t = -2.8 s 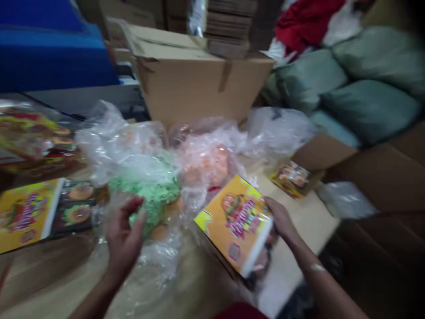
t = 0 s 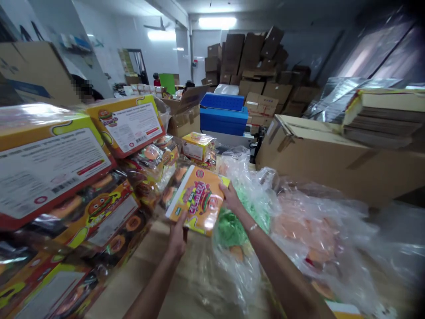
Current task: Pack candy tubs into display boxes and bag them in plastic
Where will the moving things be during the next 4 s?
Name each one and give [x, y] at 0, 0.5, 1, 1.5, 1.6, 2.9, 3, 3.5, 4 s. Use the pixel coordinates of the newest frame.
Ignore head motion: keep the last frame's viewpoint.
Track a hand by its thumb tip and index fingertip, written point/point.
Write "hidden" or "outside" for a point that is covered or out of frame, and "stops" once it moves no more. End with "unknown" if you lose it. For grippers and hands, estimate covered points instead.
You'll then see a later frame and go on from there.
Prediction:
yellow burger candy display box: [195, 199] [199, 174] [204, 172] stops
left hand: [185, 210]/[182, 206] [198, 175]/[201, 178] [272, 294]/[255, 280] outside outside outside outside/[265, 306] outside/[229, 307] outside
right hand: [219, 185]/[218, 181] [217, 171]/[216, 170] outside outside outside outside outside outside outside

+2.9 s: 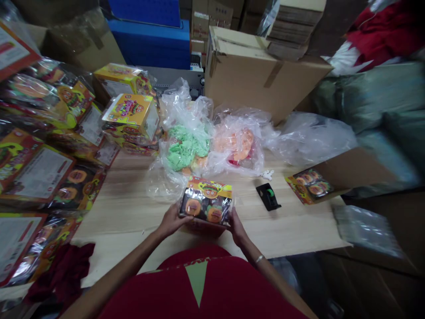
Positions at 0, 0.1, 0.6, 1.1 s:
yellow burger candy display box: [207, 207] [204, 210] [200, 212] [195, 216]
left hand: [193, 215]/[189, 200] [199, 200]/[195, 190] [181, 204]/[174, 199] [166, 217]/[173, 223]
right hand: [233, 206]/[221, 209] [230, 212]/[217, 217] [230, 202]/[228, 206] [217, 199]/[215, 202]

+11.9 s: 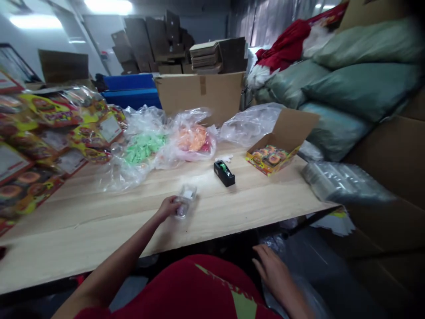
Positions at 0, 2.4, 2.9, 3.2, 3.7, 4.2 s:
clear plastic clamshell tub: [185, 201] [198, 192] [184, 200] [187, 201] [179, 197] [170, 189]
clear plastic clamshell tub: hidden hidden hidden hidden [189, 197] [180, 186]

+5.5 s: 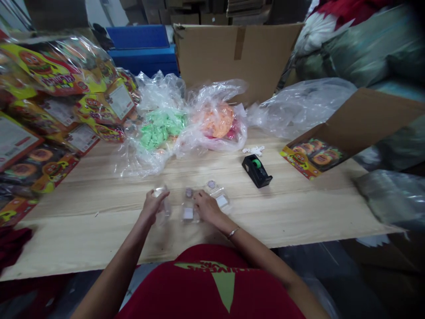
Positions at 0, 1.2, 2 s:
clear plastic clamshell tub: [218, 196] [218, 196] [204, 201]
right hand: [198, 205]/[194, 202] [203, 200]/[201, 191] [214, 192]/[211, 188]

